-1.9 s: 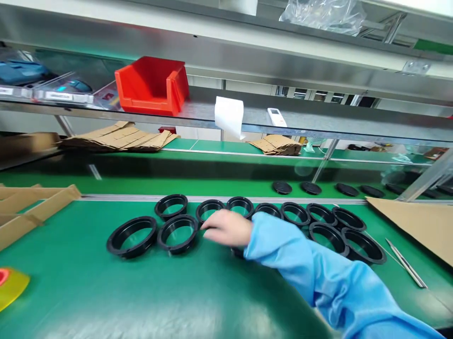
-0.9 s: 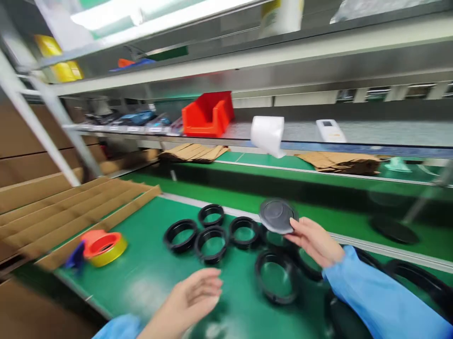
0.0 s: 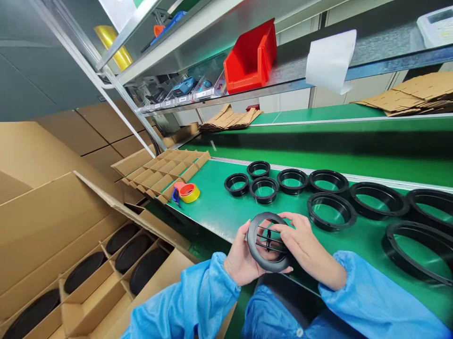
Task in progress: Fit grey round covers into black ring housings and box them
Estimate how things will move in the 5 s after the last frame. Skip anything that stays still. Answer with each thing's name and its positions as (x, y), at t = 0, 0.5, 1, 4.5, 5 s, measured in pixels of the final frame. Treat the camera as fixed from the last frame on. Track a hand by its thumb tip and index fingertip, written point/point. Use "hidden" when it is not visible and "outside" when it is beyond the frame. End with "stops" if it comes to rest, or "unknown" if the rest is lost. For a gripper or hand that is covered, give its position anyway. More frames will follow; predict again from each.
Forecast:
grey round vent cover: (270, 242) (274, 235) (293, 228) hidden hidden
grey round vent cover: outside outside outside outside (431, 165)
left hand: (251, 222)/(273, 225) (256, 219)/(279, 224) (256, 192)/(253, 197) unknown
right hand: (281, 233)/(268, 230) (275, 265)/(268, 227) (284, 241)/(283, 212) (425, 148)/(427, 153) unknown

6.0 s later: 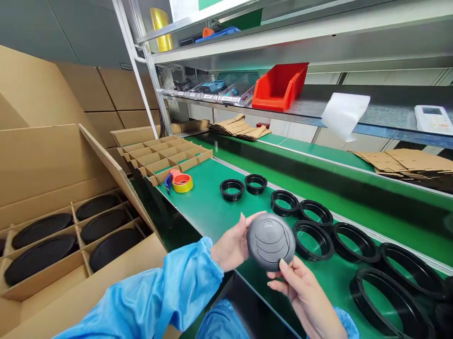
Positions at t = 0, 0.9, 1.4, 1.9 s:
grey round vent cover: (271, 242) (264, 261) (278, 260) (293, 257)
left hand: (245, 212)/(264, 213) (247, 228)/(267, 232) (257, 225)/(277, 232) (281, 223)/(298, 240)
right hand: (280, 263)/(271, 261) (277, 262)/(265, 249) (306, 260)/(286, 241) (277, 276)/(294, 232)

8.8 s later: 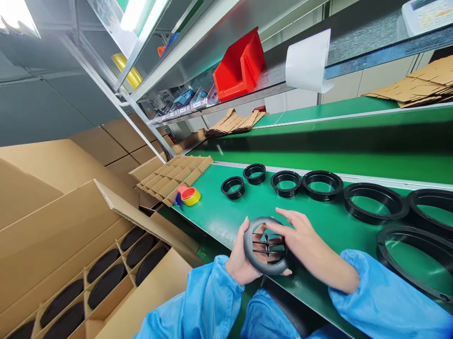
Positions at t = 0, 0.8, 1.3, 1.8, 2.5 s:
grey round vent cover: (268, 246) (271, 238) (274, 240) (276, 244) (280, 243)
left hand: (248, 219)/(272, 224) (254, 212)/(280, 220) (255, 210)/(278, 220) (263, 215)/(288, 232) (224, 190)/(223, 189)
right hand: (281, 240)/(266, 229) (282, 235)/(274, 219) (295, 224)/(272, 221) (274, 268)/(268, 220) (283, 265)/(271, 220)

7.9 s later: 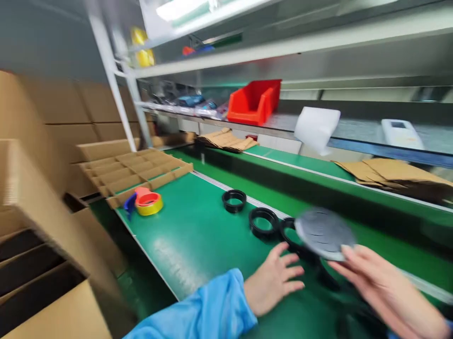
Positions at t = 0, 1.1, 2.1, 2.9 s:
grey round vent cover: hidden (293, 285) (294, 295) (295, 302)
black ring housing: (264, 222) (264, 222) (264, 222) (266, 285)
left hand: (285, 263)/(294, 250) (269, 247)/(307, 273) (279, 256)/(310, 291) (266, 276)/(262, 264)

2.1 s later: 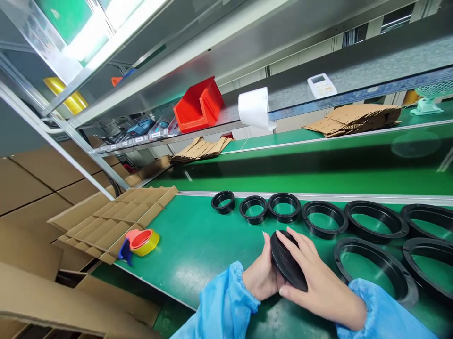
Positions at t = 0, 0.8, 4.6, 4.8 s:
black ring housing: (254, 209) (268, 264) hidden hidden
left hand: (266, 234)/(302, 249) (262, 256)/(260, 248) unknown
right hand: (282, 287)/(280, 236) (285, 297)/(279, 238) unknown

